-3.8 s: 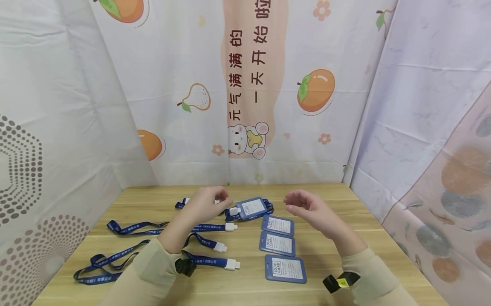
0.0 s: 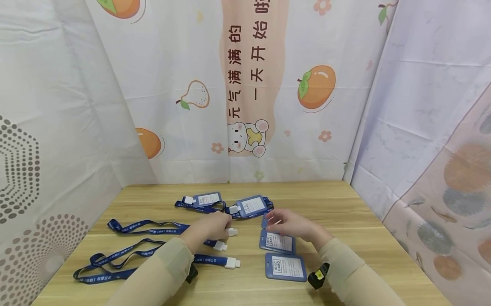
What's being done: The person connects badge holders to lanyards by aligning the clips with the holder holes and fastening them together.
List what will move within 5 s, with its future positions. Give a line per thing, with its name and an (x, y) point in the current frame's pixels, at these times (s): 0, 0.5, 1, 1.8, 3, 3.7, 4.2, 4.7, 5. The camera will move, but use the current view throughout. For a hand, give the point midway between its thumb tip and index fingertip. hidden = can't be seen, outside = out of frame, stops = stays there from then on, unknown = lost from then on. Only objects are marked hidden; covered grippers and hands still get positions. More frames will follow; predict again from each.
blue lanyard with white clip: (166, 229) (166, 229) (165, 224) (200, 231) (180, 227) stops
left hand: (232, 236) (233, 229) (237, 212) (243, 203) (249, 214) stops
right hand: (270, 226) (271, 224) (275, 212) (285, 202) (294, 207) (293, 220) (292, 225) stops

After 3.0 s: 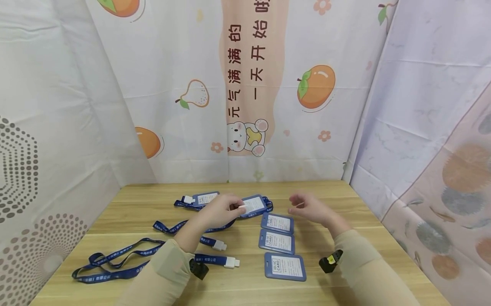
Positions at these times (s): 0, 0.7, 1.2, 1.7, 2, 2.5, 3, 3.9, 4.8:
blue lanyard with white clip: (180, 226) (180, 225) (180, 226) (180, 225) (180, 225) (180, 226) (181, 225) (204, 230) (205, 230)
blue badge holder: (277, 223) (277, 223) (277, 223) (278, 223) (279, 222) (280, 221) (280, 220) (288, 206) (295, 206)
right hand: (293, 206) (293, 220) (291, 224) (292, 226) (292, 225) (292, 227) (293, 220) (305, 206) (310, 206)

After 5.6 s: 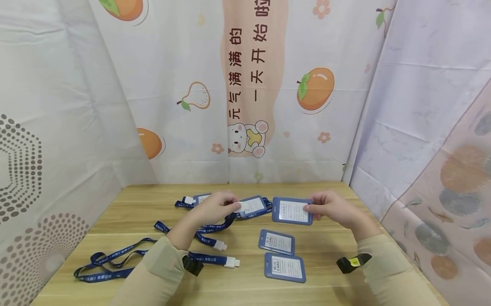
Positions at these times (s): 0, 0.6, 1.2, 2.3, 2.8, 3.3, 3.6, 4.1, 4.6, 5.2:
blue badge holder: (292, 211) (293, 212) (281, 213) (269, 215) (267, 215) stops
left hand: (244, 209) (244, 209) (244, 212) (242, 215) stops
right hand: (310, 211) (310, 212) (299, 213) (286, 215) (283, 215) (283, 214) (282, 215) (281, 216) (279, 215) (278, 213)

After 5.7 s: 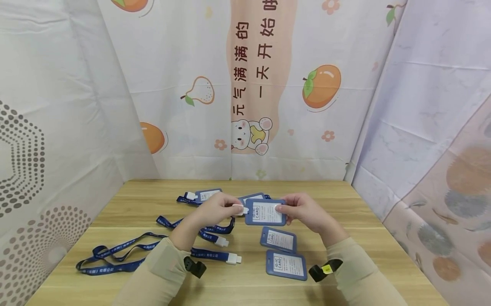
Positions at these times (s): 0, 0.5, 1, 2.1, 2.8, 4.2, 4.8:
blue badge holder: (265, 212) (264, 211) (264, 210) (265, 211) (265, 210) (247, 229) (248, 229)

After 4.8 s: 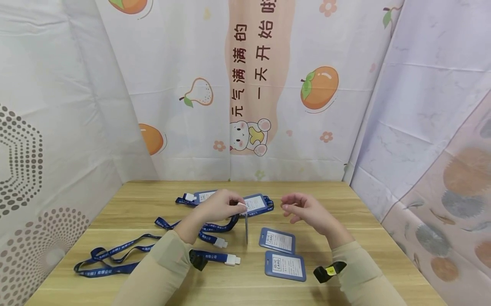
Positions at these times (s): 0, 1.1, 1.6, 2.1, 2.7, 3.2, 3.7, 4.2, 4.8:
blue lanyard with white clip: (210, 228) (199, 220) (181, 212) (174, 213) (165, 219) (164, 222) (164, 223) (164, 223) (175, 218)
blue badge holder: (247, 229) (227, 206) (210, 205) (199, 206) (185, 208) (178, 213) (170, 216) stops
left hand: (251, 211) (231, 189) (213, 189) (195, 193) (177, 199) (165, 209) (156, 215) (155, 215) (179, 190)
right hand: (287, 206) (269, 189) (256, 187) (242, 190) (232, 199) (223, 207) (218, 214) (217, 214) (231, 200)

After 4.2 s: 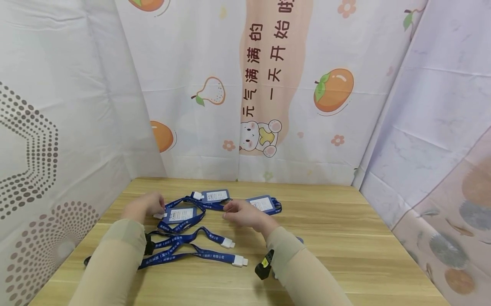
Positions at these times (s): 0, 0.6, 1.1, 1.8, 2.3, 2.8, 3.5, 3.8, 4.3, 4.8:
blue lanyard with white clip: (183, 226) (202, 226) stops
left hand: (164, 213) (188, 188) (212, 187) (235, 202) (239, 213) (240, 220) (237, 236) (234, 243) stops
right hand: (226, 215) (241, 201) (265, 200) (295, 206) (300, 212) (300, 214) (297, 218) stops

